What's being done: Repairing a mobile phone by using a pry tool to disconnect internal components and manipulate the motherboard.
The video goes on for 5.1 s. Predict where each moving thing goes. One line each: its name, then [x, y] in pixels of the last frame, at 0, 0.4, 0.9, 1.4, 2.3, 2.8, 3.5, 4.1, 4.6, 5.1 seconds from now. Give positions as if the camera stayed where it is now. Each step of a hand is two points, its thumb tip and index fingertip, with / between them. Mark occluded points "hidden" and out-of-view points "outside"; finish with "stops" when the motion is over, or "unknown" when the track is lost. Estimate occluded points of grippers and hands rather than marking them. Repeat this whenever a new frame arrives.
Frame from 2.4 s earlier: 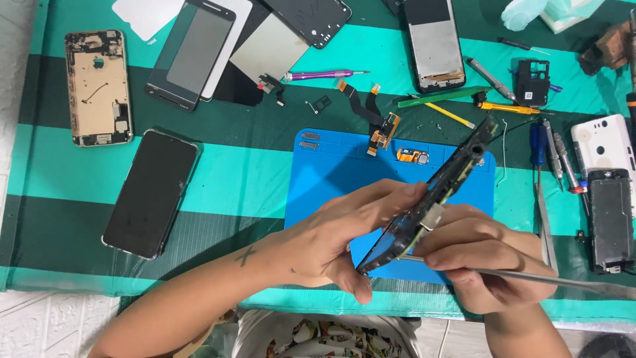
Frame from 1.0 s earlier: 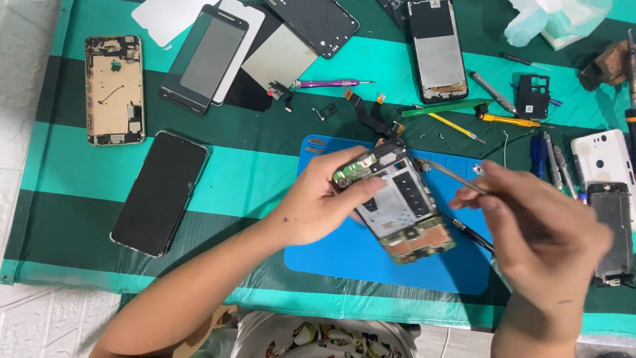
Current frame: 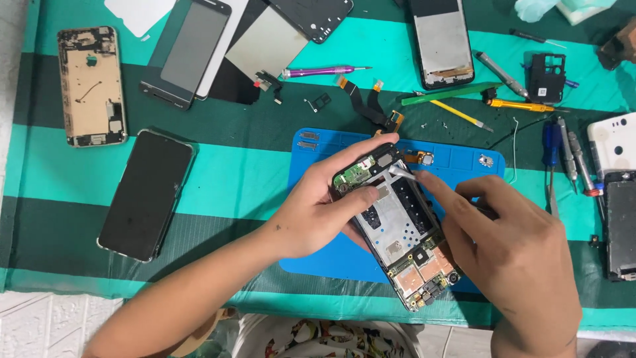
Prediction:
opened phone chassis with exposed motherboard: [396, 227] [396, 228] [388, 227] [385, 228] [382, 221] [384, 212] [385, 214] [383, 213] [385, 206] [385, 206]
flat metal pry tool: [437, 191] [432, 193] [425, 202] [422, 209] [420, 201] [424, 197] [425, 196] [422, 195] stops
left hand: [377, 190]/[395, 136] [378, 192]/[394, 137] [385, 195]/[397, 140] [387, 199]/[402, 148] [384, 190]/[397, 140] [383, 184]/[394, 131] [381, 181]/[390, 130] [377, 177]/[387, 128] [379, 176]/[385, 123] [382, 175]/[389, 128]
right hand: [449, 205]/[424, 174] [440, 208]/[422, 181] [419, 218]/[410, 189] [445, 209]/[396, 188] [439, 208]/[397, 181] [426, 204]/[399, 173] [424, 194]/[425, 196] [417, 193]/[418, 193] [417, 187]/[420, 189] [422, 191]/[408, 179]

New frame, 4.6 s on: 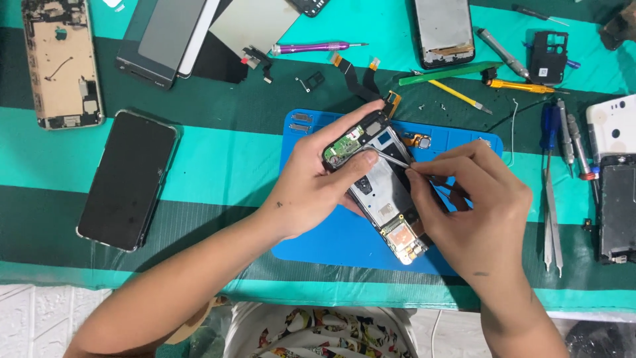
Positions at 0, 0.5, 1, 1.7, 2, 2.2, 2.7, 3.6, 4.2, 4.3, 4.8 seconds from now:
opened phone chassis with exposed motherboard: [380, 189] [380, 190] [377, 182] [378, 183] [374, 181] [375, 180] [378, 181] [376, 181] [374, 176] [374, 172] [375, 180]
left hand: [375, 157]/[381, 101] [378, 156]/[384, 107] [379, 152]/[379, 106] [379, 155]/[389, 115] [375, 150]/[375, 131] [378, 150]/[380, 104] [379, 159]/[386, 106] [381, 156]/[384, 137] [377, 149]/[378, 133] [375, 146]/[378, 127] [378, 149]/[387, 127]
right hand: [414, 169]/[416, 171] [419, 173]/[404, 161] [423, 176]/[404, 157] [423, 177]/[400, 157] [422, 178]/[396, 155] [419, 175]/[398, 153] [426, 180]/[398, 164] [429, 181]/[402, 160] [428, 177]/[395, 154] [430, 175]/[394, 150] [422, 161]/[411, 155]

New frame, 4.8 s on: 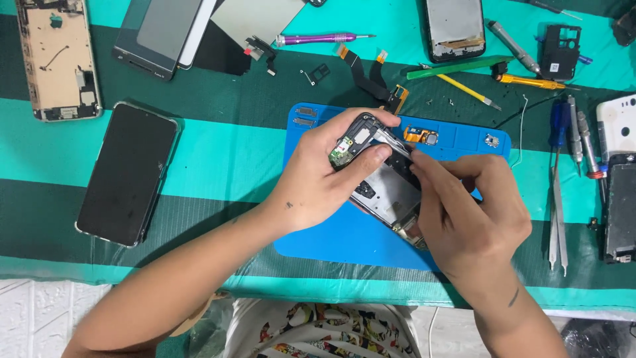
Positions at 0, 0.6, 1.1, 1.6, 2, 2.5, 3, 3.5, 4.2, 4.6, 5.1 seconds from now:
opened phone chassis with exposed motherboard: [381, 179] [384, 180] [377, 191] [366, 184] [383, 203] [382, 222] [382, 223] [389, 232] [389, 230] [387, 230] [383, 227]
flat metal pry tool: [437, 169] [464, 183] [495, 198] [522, 210] [593, 249] [582, 275] [565, 270] [584, 221] [572, 202] [571, 203] [575, 212]
left hand: [385, 148]/[394, 124] [388, 177]/[406, 134] [396, 229]/[396, 214] [393, 228]/[412, 218] [407, 230]/[424, 222] [407, 230]/[424, 206] [405, 226]/[423, 204] [406, 231]/[427, 211] [409, 226]/[432, 211] [410, 228]/[435, 211] [400, 219]/[425, 204]
right hand: [429, 160]/[418, 153] [444, 169]/[436, 169] [475, 197]/[472, 197] [503, 205]/[511, 211] [555, 246]/[530, 215] [529, 269]/[510, 253] [500, 264]/[490, 248] [512, 224]/[491, 220] [499, 222]/[499, 215] [497, 221]/[487, 216] [492, 219]/[478, 218]

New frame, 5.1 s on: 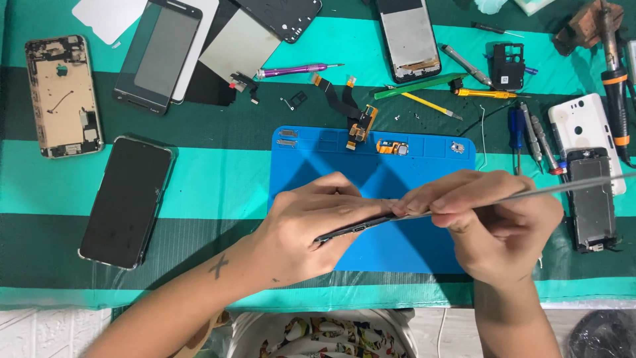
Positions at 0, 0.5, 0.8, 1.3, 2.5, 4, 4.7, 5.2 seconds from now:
right hand: [442, 210]/[435, 212] [454, 201]/[451, 191] [443, 233]/[454, 217] [440, 224]/[450, 217] [431, 196]/[424, 207] [435, 225]/[443, 209] [440, 224]/[445, 209] [436, 218]/[439, 205]

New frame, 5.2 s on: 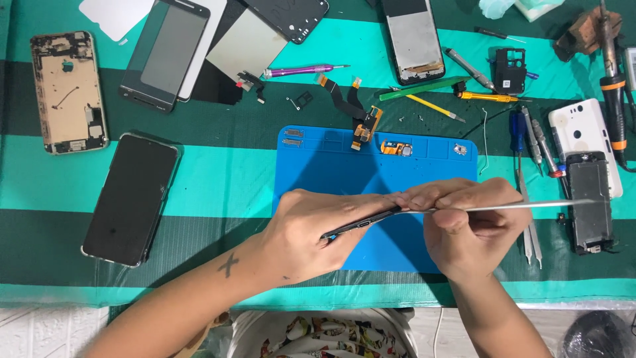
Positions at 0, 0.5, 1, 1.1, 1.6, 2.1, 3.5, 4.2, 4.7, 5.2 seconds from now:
opened phone chassis with exposed motherboard: [362, 222] [330, 198] [347, 210] [347, 213] [356, 235] [358, 231] [354, 230] [359, 222] [357, 222] [352, 220]
flat metal pry tool: hidden [497, 152] [482, 151] [479, 151] [464, 150] stops
yellow-handled blade tool: [430, 105] [430, 105] [430, 105] [433, 104] [470, 122] [580, 222] [505, 246] [493, 226] [494, 237] [464, 261]
left hand: [373, 218]/[394, 199] [356, 195]/[368, 175] [367, 212]/[386, 192] [377, 221]/[388, 197] [384, 246]/[394, 220] [386, 241]/[395, 216] [384, 233]/[385, 218] [383, 227]/[391, 202] [384, 226]/[390, 207] [379, 221]/[385, 205]
right hand: [443, 218]/[445, 205] [477, 188]/[481, 179] [464, 135]/[464, 118] [445, 130]/[443, 105] [497, 126]/[498, 127] [459, 235]/[452, 230] [399, 231]/[404, 235] [403, 236]/[404, 210] [405, 225]/[415, 228] [388, 220]/[403, 228]

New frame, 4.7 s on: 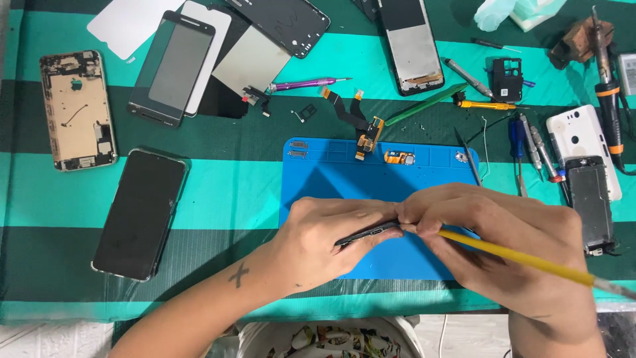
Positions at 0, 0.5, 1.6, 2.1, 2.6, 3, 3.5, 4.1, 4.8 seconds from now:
opened phone chassis with exposed motherboard: [368, 233] [362, 231] [367, 226] [366, 224] [366, 220] [362, 212] [359, 209] [365, 208] [359, 209]
yellow-handled blade tool: [517, 258] [500, 277] [490, 291] [494, 279] [495, 225] [478, 207] [432, 222] [460, 213] [465, 203]
left hand: [394, 237]/[400, 217] [389, 232]/[394, 216] [391, 229]/[400, 209] [390, 226]/[395, 209] [392, 228]/[395, 207] [387, 218]/[391, 198] [387, 215]/[392, 193] [389, 217]/[395, 190] [383, 214]/[385, 191]
right hand: [417, 236]/[426, 238] [400, 232]/[415, 239] [416, 252]/[414, 231] [405, 232]/[407, 235] [408, 226]/[397, 211] [400, 211]/[395, 198] [424, 228]/[384, 189] [424, 215]/[405, 185] [398, 204]/[387, 199]

